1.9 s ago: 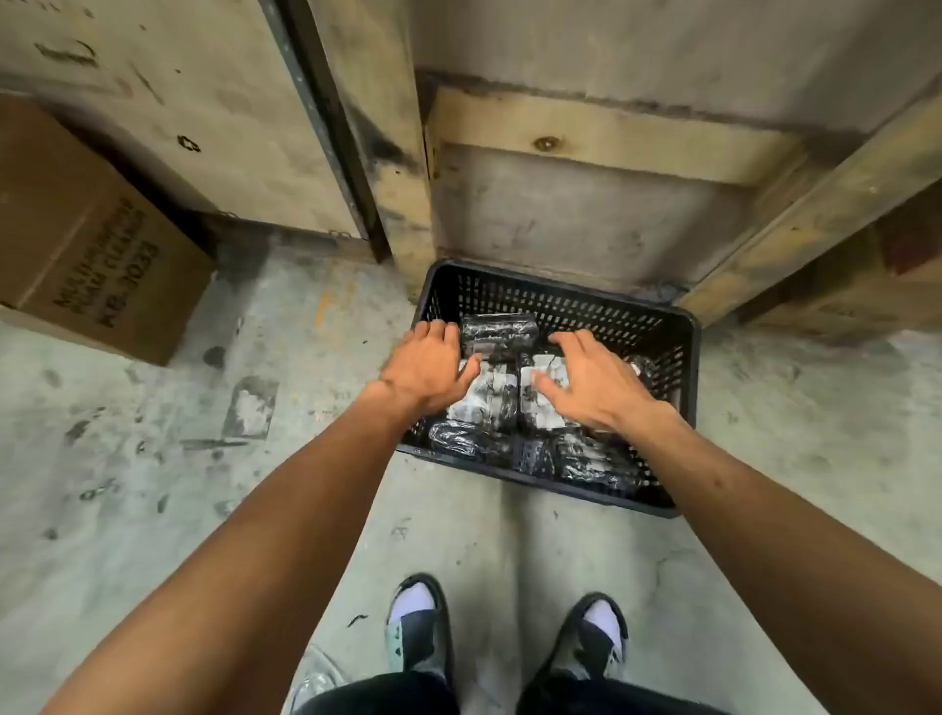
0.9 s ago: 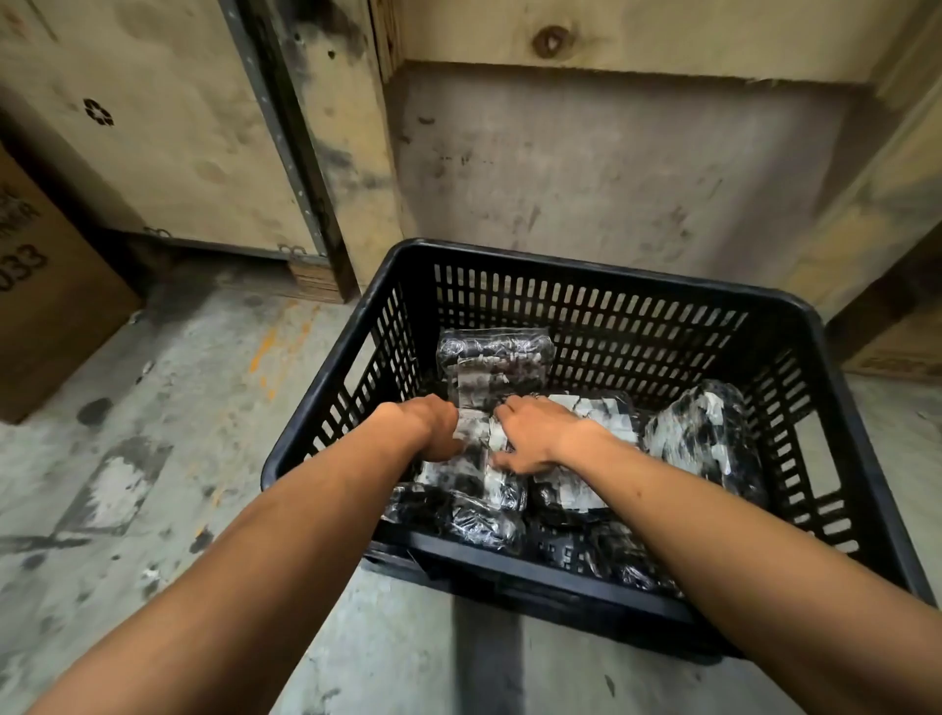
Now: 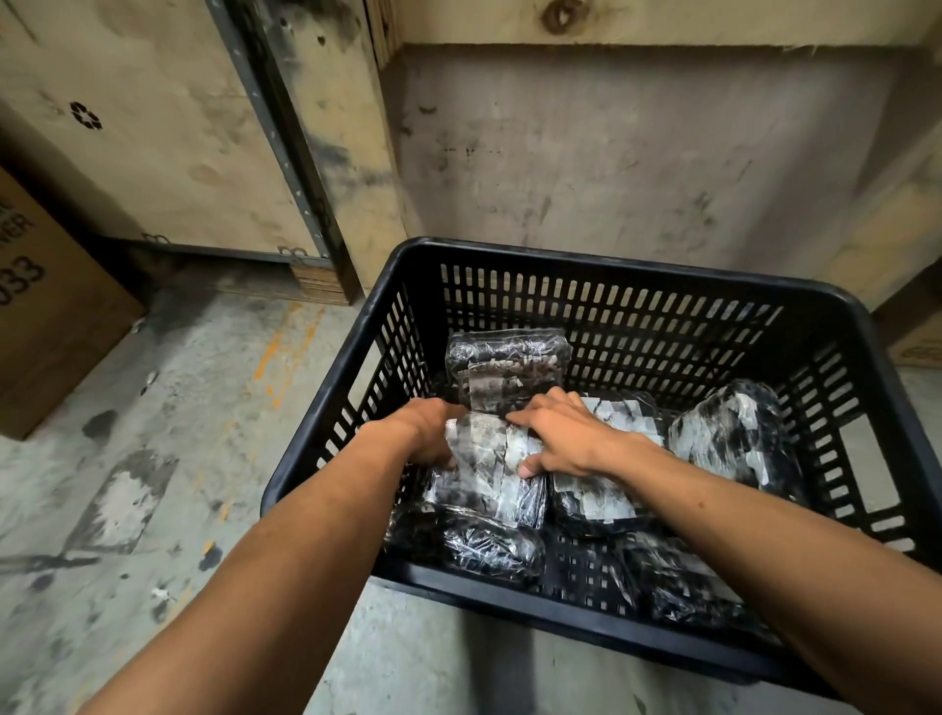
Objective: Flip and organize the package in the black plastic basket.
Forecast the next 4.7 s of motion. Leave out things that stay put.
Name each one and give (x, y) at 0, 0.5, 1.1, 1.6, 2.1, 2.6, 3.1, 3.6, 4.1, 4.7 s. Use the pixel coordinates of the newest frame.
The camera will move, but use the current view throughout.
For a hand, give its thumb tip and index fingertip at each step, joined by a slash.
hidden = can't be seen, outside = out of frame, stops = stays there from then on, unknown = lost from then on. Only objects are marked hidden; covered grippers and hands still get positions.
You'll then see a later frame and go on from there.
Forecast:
black plastic-wrapped package: (487, 469) (487, 467) (497, 476) (499, 418) (513, 381) (514, 351) (485, 433) (479, 447) stops
left hand: (452, 461)/(467, 402) (453, 451)/(456, 441) (472, 420)/(460, 422) (475, 378)/(457, 385) (478, 395)/(458, 350) (491, 356)/(414, 287) (462, 436)/(436, 357) (454, 473)/(439, 396) stops
right hand: (517, 465)/(507, 407) (520, 465)/(511, 402) (508, 441)/(515, 428) (520, 427)/(526, 387) (563, 377)/(584, 340) (559, 390)/(611, 292) (511, 460)/(538, 361) (495, 504)/(521, 394) (492, 494)/(515, 403) (492, 500)/(516, 403)

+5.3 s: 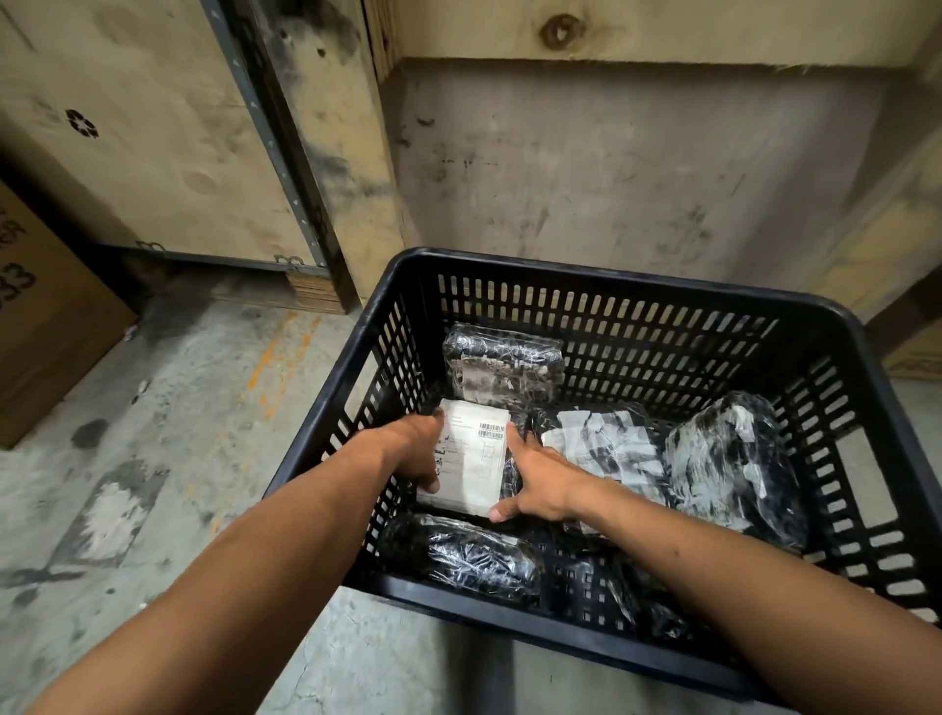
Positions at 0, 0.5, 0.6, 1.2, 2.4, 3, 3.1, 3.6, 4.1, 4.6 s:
black plastic-wrapped package: (503, 366) (502, 362) (501, 367) (507, 404) (518, 403) (472, 465) (472, 467) (472, 461) (474, 451) (480, 416)
left hand: (440, 486)/(436, 419) (462, 357)/(448, 322) (461, 359)/(448, 340) (483, 387)/(446, 373) (470, 416)/(431, 313) (452, 492)/(438, 424) (452, 498)/(437, 433) (443, 494)/(423, 413) (457, 514)/(441, 386) (460, 482)/(448, 372)
right hand: (488, 514)/(509, 419) (542, 368)/(563, 332) (547, 381)/(557, 344) (531, 397)/(556, 389) (529, 450)/(571, 319) (481, 511)/(513, 406) (480, 511)/(510, 411) (481, 494)/(516, 404) (471, 497)/(525, 400) (480, 463)/(526, 372)

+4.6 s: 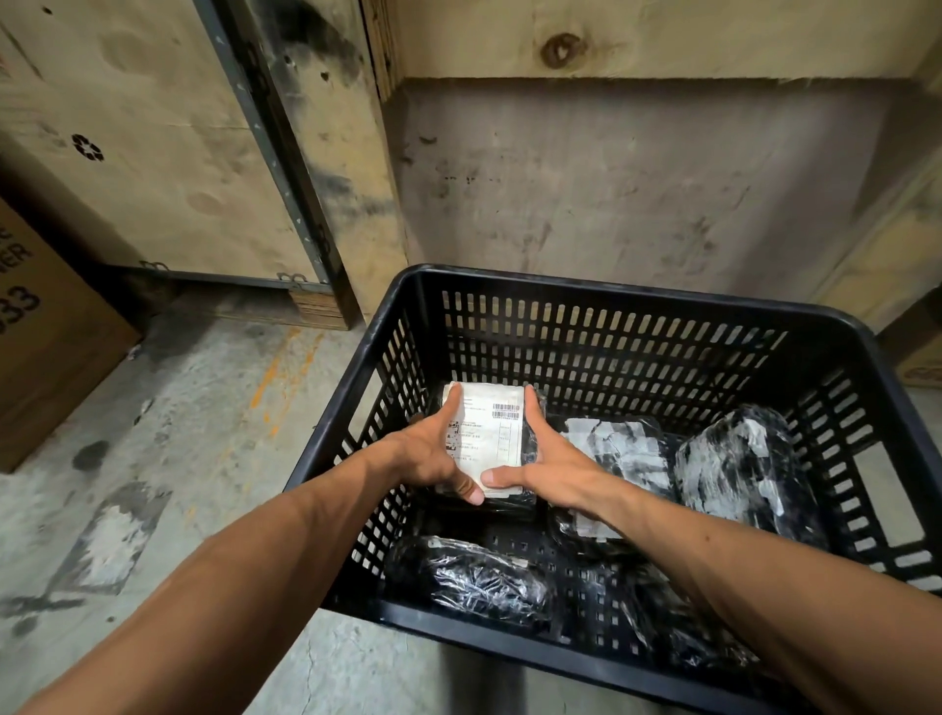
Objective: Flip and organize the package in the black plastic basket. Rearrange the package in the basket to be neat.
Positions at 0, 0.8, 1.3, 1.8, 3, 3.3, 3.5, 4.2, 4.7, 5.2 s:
black plastic-wrapped package: (489, 438) (495, 408) (484, 498) stops
black plastic-wrapped package: (477, 582) (477, 582) (477, 582) (484, 543) (529, 360) (544, 320) (536, 326) (488, 400) (483, 392) (482, 391)
left hand: (468, 502)/(453, 388) (465, 469)/(452, 370) (445, 479)/(450, 452) (454, 524)/(475, 499) (493, 293)/(485, 277) (518, 320)/(484, 231) (508, 320)/(486, 245) (476, 393)/(458, 340) (466, 386)/(431, 336) (462, 374)/(443, 342)
right hand: (488, 482)/(533, 387) (482, 449)/(505, 378) (524, 508)/(496, 440) (516, 539)/(484, 494) (564, 351)/(583, 278) (577, 310)/(602, 246) (561, 326)/(596, 252) (483, 411)/(529, 348) (479, 394)/(528, 343) (478, 394)/(520, 338)

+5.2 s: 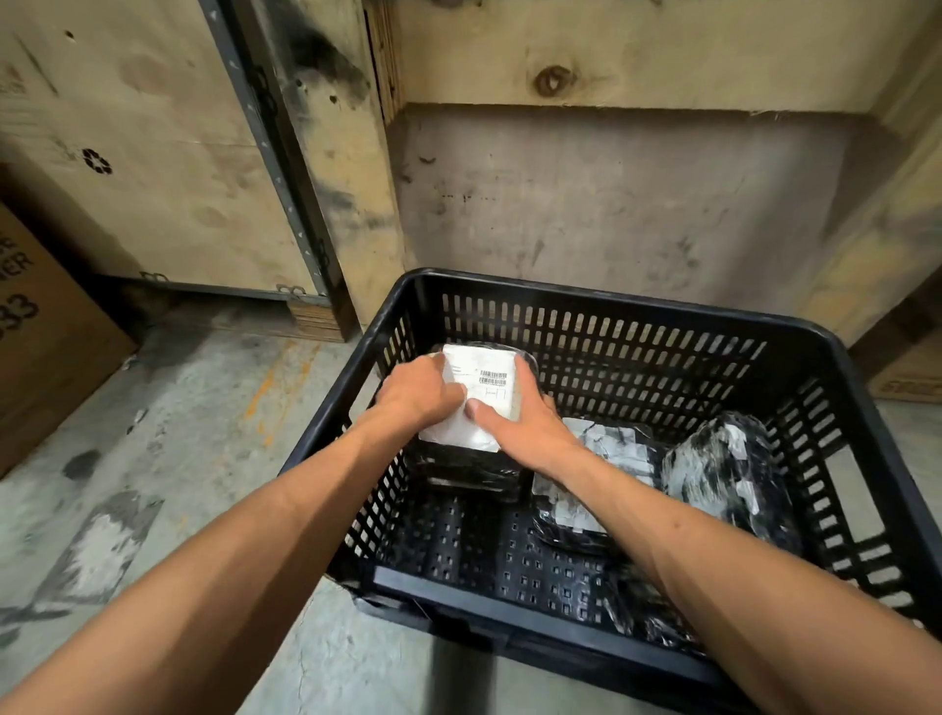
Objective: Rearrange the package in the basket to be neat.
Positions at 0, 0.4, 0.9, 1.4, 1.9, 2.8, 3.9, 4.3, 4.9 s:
black plastic-wrapped package: (596, 479) (596, 479) (606, 488) (600, 472) (606, 474) (620, 454) (638, 421) (630, 348) (628, 348)
left hand: (457, 382)/(439, 352) (519, 392)/(511, 365) (589, 525)/(589, 458) (567, 511)/(574, 505) (577, 472)/(582, 481) (607, 440)/(607, 391) (609, 411)/(614, 300) (592, 361)/(550, 275) (605, 338)/(571, 279)
right hand: (473, 401)/(514, 348) (565, 411)/(586, 360) (624, 534)/(609, 439) (620, 526)/(615, 510) (624, 492)/(619, 494) (641, 436)/(627, 389) (641, 370)/(638, 318) (643, 362)/(680, 299) (653, 332)/(687, 273)

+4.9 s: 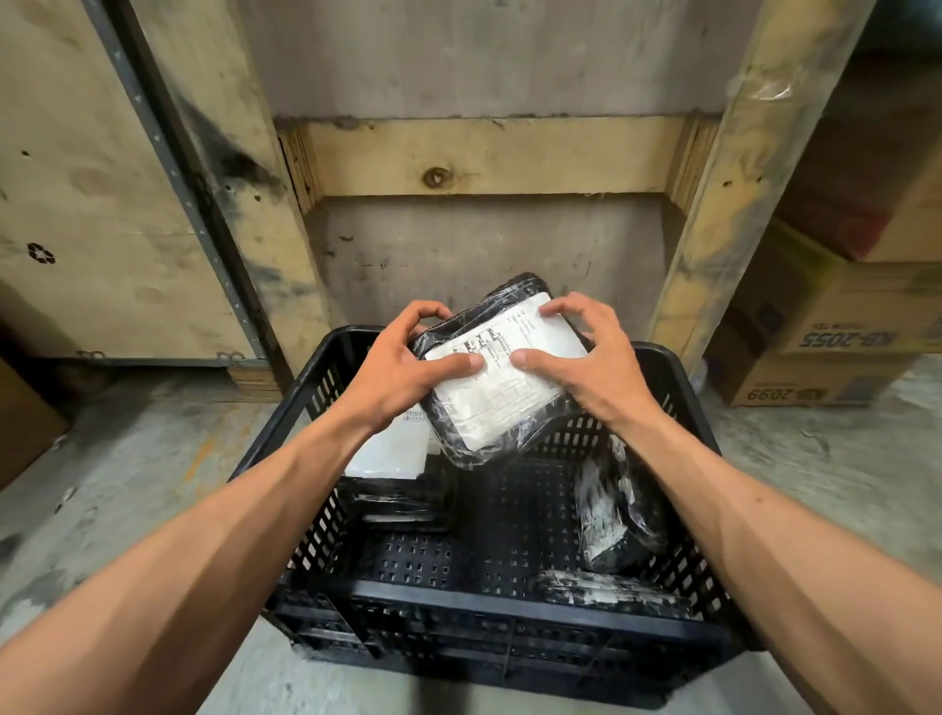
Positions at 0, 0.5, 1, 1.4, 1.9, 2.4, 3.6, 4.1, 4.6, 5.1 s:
black plastic-wrapped package: (497, 370) (494, 348) (486, 384) (508, 439) (525, 472) (507, 466) (508, 467) (506, 502) stops
black plastic-wrapped package: (611, 591) (611, 591) (611, 591) (611, 591) (611, 591) (611, 591) (611, 591) (612, 596) (605, 592) (607, 573)
left hand: (480, 365)/(454, 322) (478, 349)/(433, 279) (489, 384)/(415, 334) (516, 435)/(451, 372) (516, 484)/(472, 418) (497, 492)/(469, 432) (504, 505)/(486, 463) (528, 599)/(566, 576) (552, 551)/(550, 544) (553, 549)/(580, 526)
right hand: (515, 357)/(536, 311) (510, 353)/(533, 289) (510, 368)/(532, 319) (526, 427)/(548, 374) (539, 474)/(559, 422) (523, 492)/(533, 436) (519, 515)/(525, 455) (609, 581)/(588, 553) (596, 598)/(583, 569) (600, 564)/(591, 548)

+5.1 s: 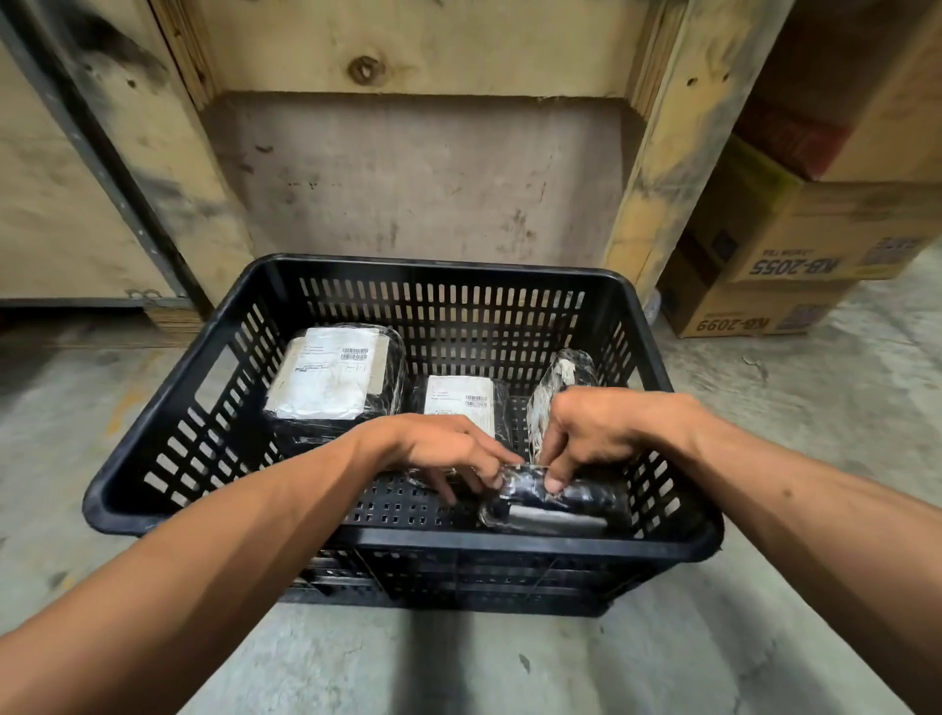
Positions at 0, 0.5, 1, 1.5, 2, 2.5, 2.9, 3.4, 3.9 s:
black plastic-wrapped package: (552, 500) (532, 489) (474, 349) (451, 353) (462, 316) (464, 371) (470, 406) (458, 409) (452, 403)
left hand: (500, 481)/(529, 457) (507, 447)/(519, 433) (463, 303)/(441, 270) (439, 321)/(427, 306) (452, 347)/(421, 267) (458, 395)/(428, 306) (466, 429)/(434, 345) (447, 447)/(428, 384) (435, 443)/(424, 404)
right hand: (546, 492)/(538, 477) (542, 489)/(549, 446) (515, 327)/(530, 305) (502, 310)/(495, 294) (484, 300)/(533, 228) (478, 419)/(501, 317) (494, 449)/(507, 353) (474, 433)/(489, 359) (466, 425)/(488, 362)

